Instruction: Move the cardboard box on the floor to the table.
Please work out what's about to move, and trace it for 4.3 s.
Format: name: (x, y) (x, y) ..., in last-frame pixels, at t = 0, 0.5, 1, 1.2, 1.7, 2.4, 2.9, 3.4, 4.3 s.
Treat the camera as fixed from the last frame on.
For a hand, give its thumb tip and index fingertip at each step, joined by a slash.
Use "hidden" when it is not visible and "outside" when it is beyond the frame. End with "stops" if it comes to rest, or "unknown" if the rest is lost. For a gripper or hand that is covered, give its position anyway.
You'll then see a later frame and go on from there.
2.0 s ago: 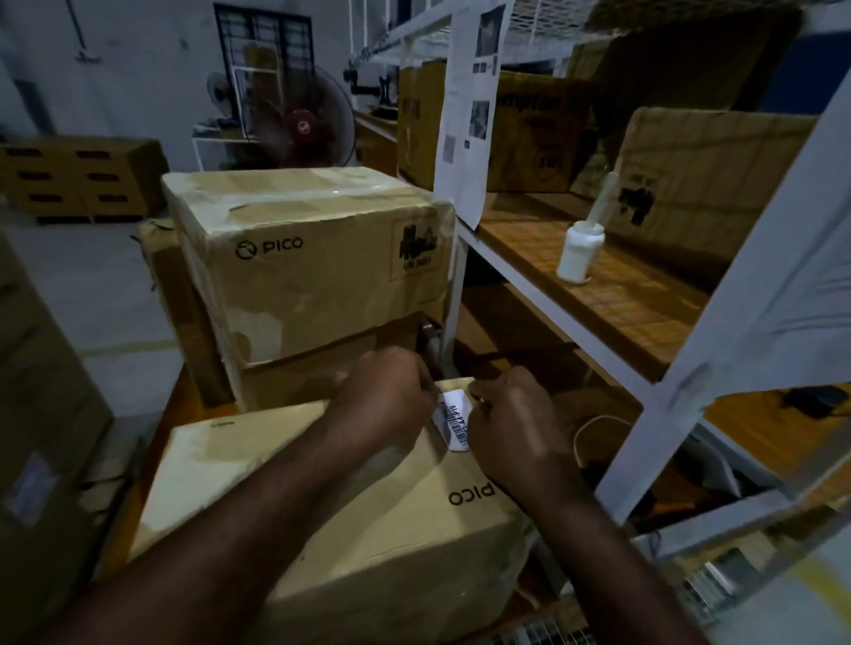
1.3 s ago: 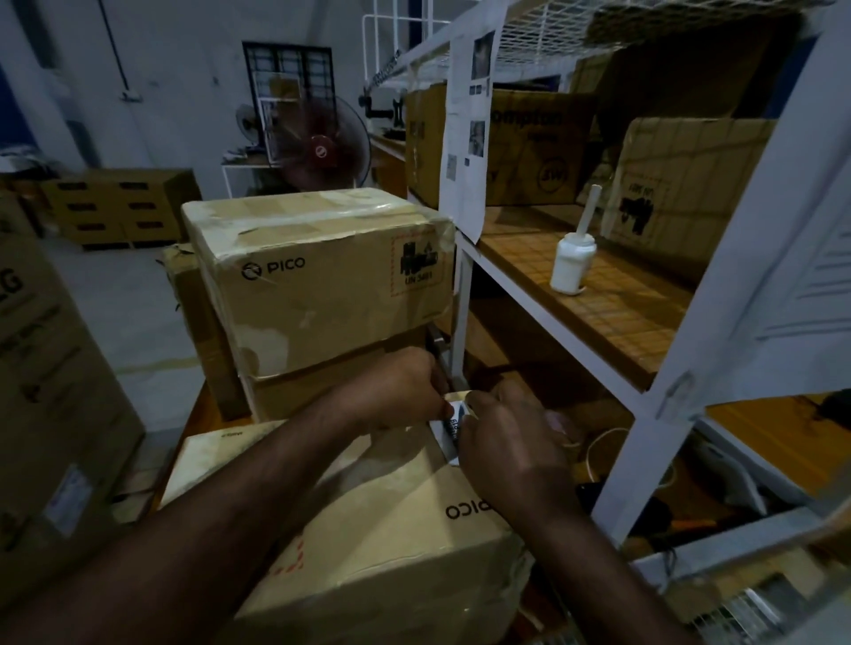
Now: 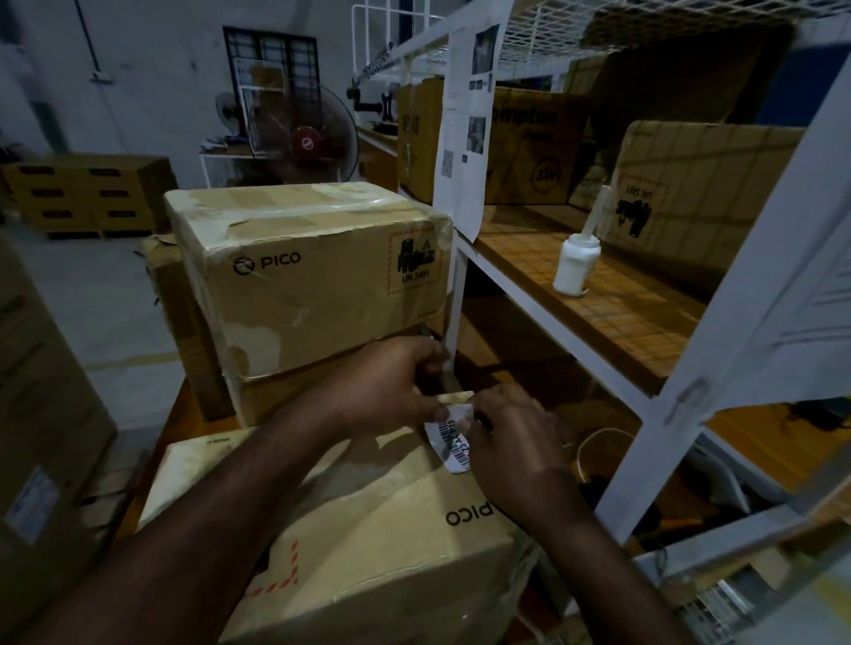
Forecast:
small white barcode label: (451, 439) (458, 436) (461, 439) (465, 437) (472, 445) (420, 362) (420, 360) (416, 358) (412, 358)
left hand: (448, 408)/(458, 355) (448, 439)/(447, 433) (451, 442)/(450, 438) (452, 445)/(451, 437) (452, 472)/(465, 433) (421, 385)/(431, 378) (416, 383)/(421, 369) (411, 383)/(417, 374) (414, 380)/(414, 371)
right hand: (462, 412)/(460, 397) (470, 417)/(467, 403) (461, 424)/(465, 415) (462, 429)/(468, 427) (475, 434)/(485, 437) (441, 453)/(457, 456) (447, 460)/(466, 459) (418, 485)/(443, 491) (398, 553)/(415, 452)

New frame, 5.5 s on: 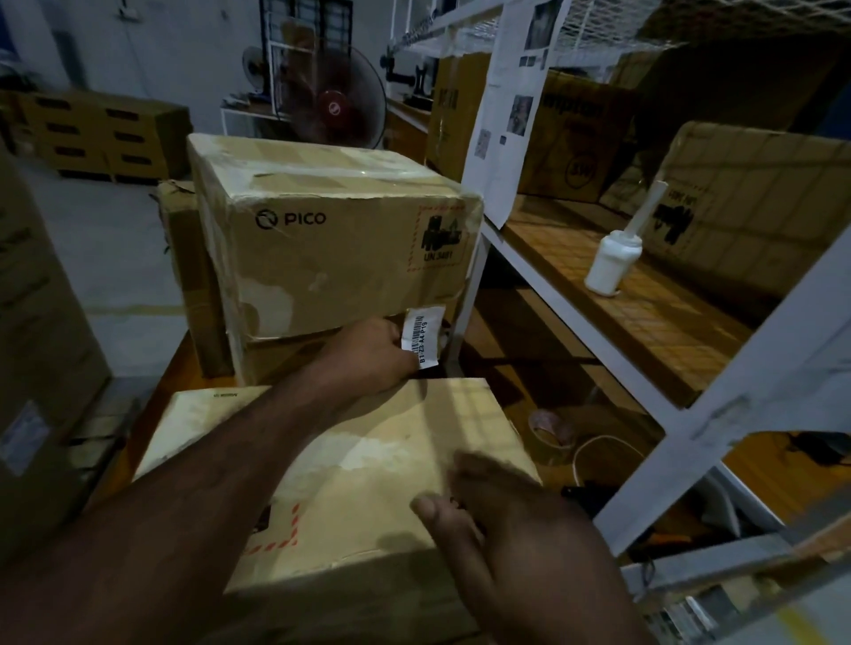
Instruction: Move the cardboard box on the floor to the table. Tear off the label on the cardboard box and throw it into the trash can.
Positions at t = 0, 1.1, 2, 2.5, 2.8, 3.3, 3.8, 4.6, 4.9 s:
PICO cardboard box: (352, 512) (339, 475) hidden (364, 81) (362, 85) (362, 85) (362, 85) hidden hidden
small white barcode label: (422, 336) (218, 385) hidden outside (258, 29) (60, 224) outside hidden hidden
left hand: (422, 359)/(420, 361) (227, 388)/(218, 391) unknown
right hand: (431, 497)/(424, 448) (428, 405)/(453, 359) unknown

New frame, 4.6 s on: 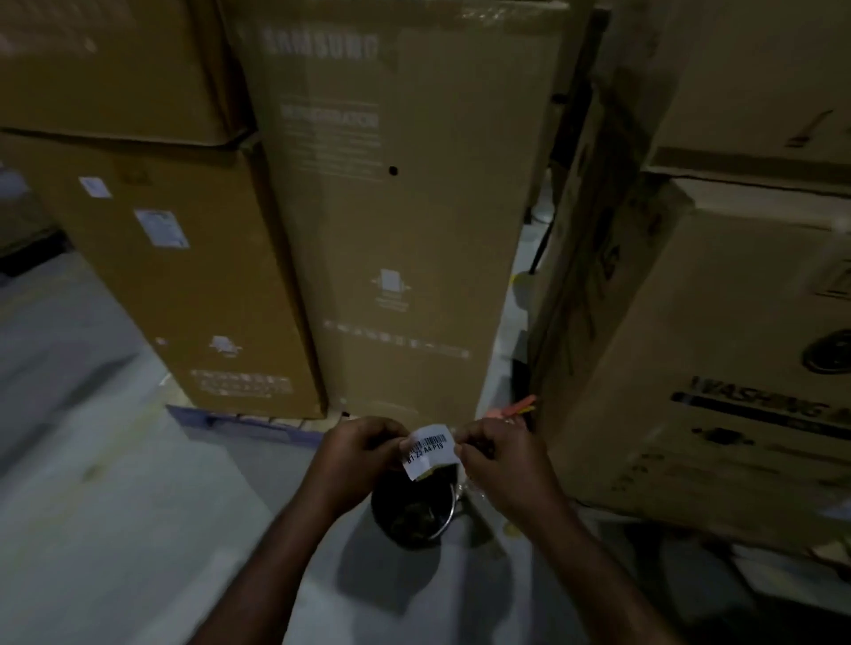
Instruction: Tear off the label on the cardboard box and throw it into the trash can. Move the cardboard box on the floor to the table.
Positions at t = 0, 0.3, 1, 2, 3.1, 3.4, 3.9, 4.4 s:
small white barcode label: (429, 451) (385, 421) (412, 475) hidden hidden hidden hidden hidden
left hand: (410, 442)/(412, 449) (367, 415)/(370, 421) (383, 468)/(386, 481) (343, 498)/(348, 502) outside outside outside outside
right hand: (458, 449)/(453, 448) (413, 418)/(405, 418) (426, 468)/(426, 475) (367, 507)/(365, 509) outside outside outside outside

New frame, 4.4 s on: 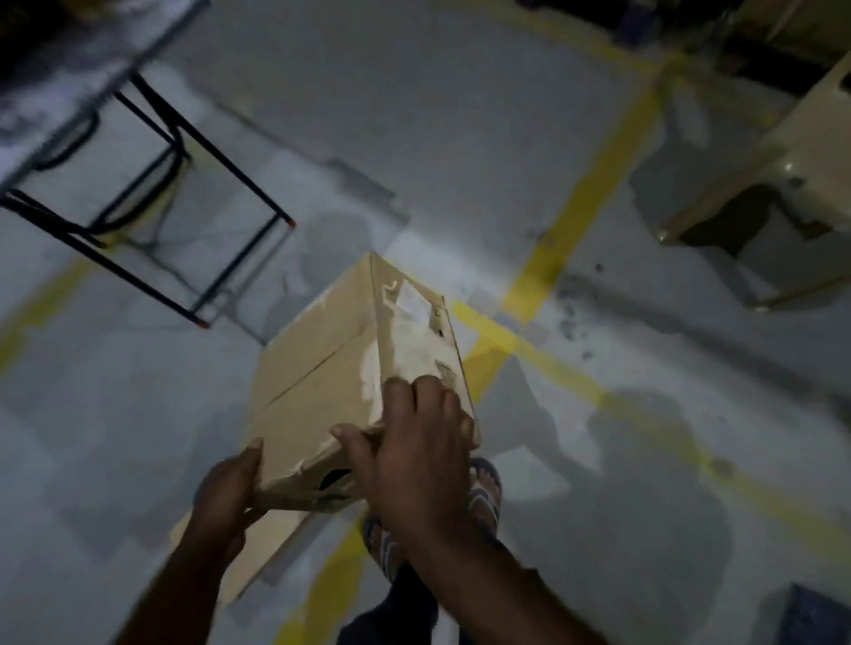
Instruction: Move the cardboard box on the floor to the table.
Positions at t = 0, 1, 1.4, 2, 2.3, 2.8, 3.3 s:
PICO cardboard box with shipping label: (352, 386) outside outside hidden hidden hidden hidden

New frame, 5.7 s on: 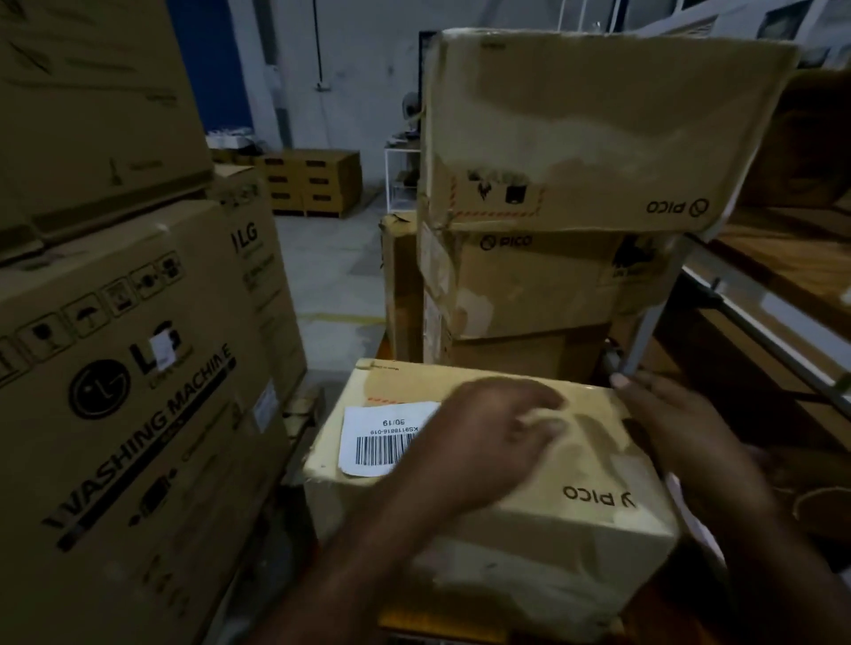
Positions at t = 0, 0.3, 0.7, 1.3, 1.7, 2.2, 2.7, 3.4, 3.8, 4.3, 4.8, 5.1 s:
large white barcode label with brown backing: (383, 439) (383, 439) (389, 432) (396, 433) (393, 433) (399, 433) (394, 433) (398, 435) (400, 406) (405, 405) (427, 399) (432, 337)
left hand: (563, 419)/(566, 394) (366, 401)/(382, 385) (362, 411)/(372, 383) (380, 408)/(382, 403) (376, 408)/(380, 393) (373, 401)/(380, 380) (364, 413)/(355, 396) (384, 394)/(369, 344) (406, 375)/(385, 339) (395, 416)/(400, 341) (407, 396)/(410, 381) (415, 337)/(415, 326)
right hand: (613, 379)/(609, 381) (448, 389)/(442, 372) (411, 409)/(410, 384) (415, 413)/(411, 391) (416, 408)/(412, 388) (418, 412)/(412, 376) (418, 411)/(408, 378) (391, 447)/(408, 435) (393, 450)/(419, 448) (423, 412)/(428, 426) (459, 363)/(454, 376) (511, 345)/(499, 364)

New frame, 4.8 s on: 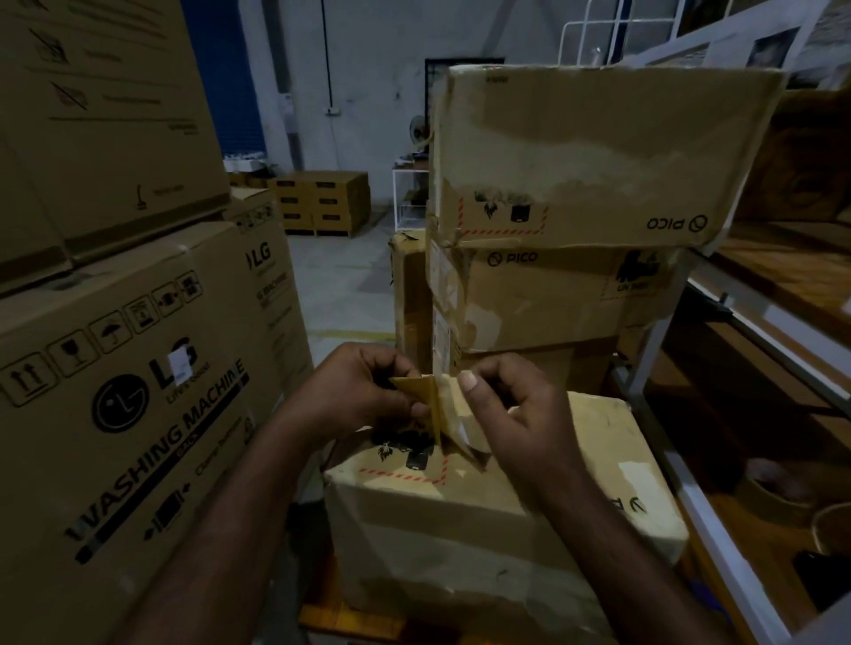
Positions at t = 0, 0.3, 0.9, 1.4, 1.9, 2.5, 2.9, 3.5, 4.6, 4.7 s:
PICO cardboard box with shipping label: (499, 508) (499, 508) (499, 508) (499, 508) (499, 508) (499, 508) (487, 488) (505, 450) stops
large white barcode label with brown backing: (439, 406) (444, 346) (400, 332) (399, 334) (405, 337) (402, 340) (395, 338) (378, 346) (436, 434) (442, 442)
left hand: (418, 406)/(420, 392) (425, 349)/(425, 339) (388, 335)/(387, 334) (387, 334)/(384, 334) (397, 339)/(392, 338) (400, 338)/(393, 341) (386, 336)/(385, 337) (370, 355)/(368, 354) (427, 444)/(425, 437) (419, 462)/(421, 452)
right hand: (468, 372)/(464, 386) (517, 355)/(506, 374) (396, 395)/(392, 400) (375, 410)/(385, 408) (357, 446)/(370, 432) (353, 461)/(375, 421) (484, 537)/(474, 415) (491, 533)/(479, 472) (476, 434)/(477, 440) (487, 415)/(458, 444)

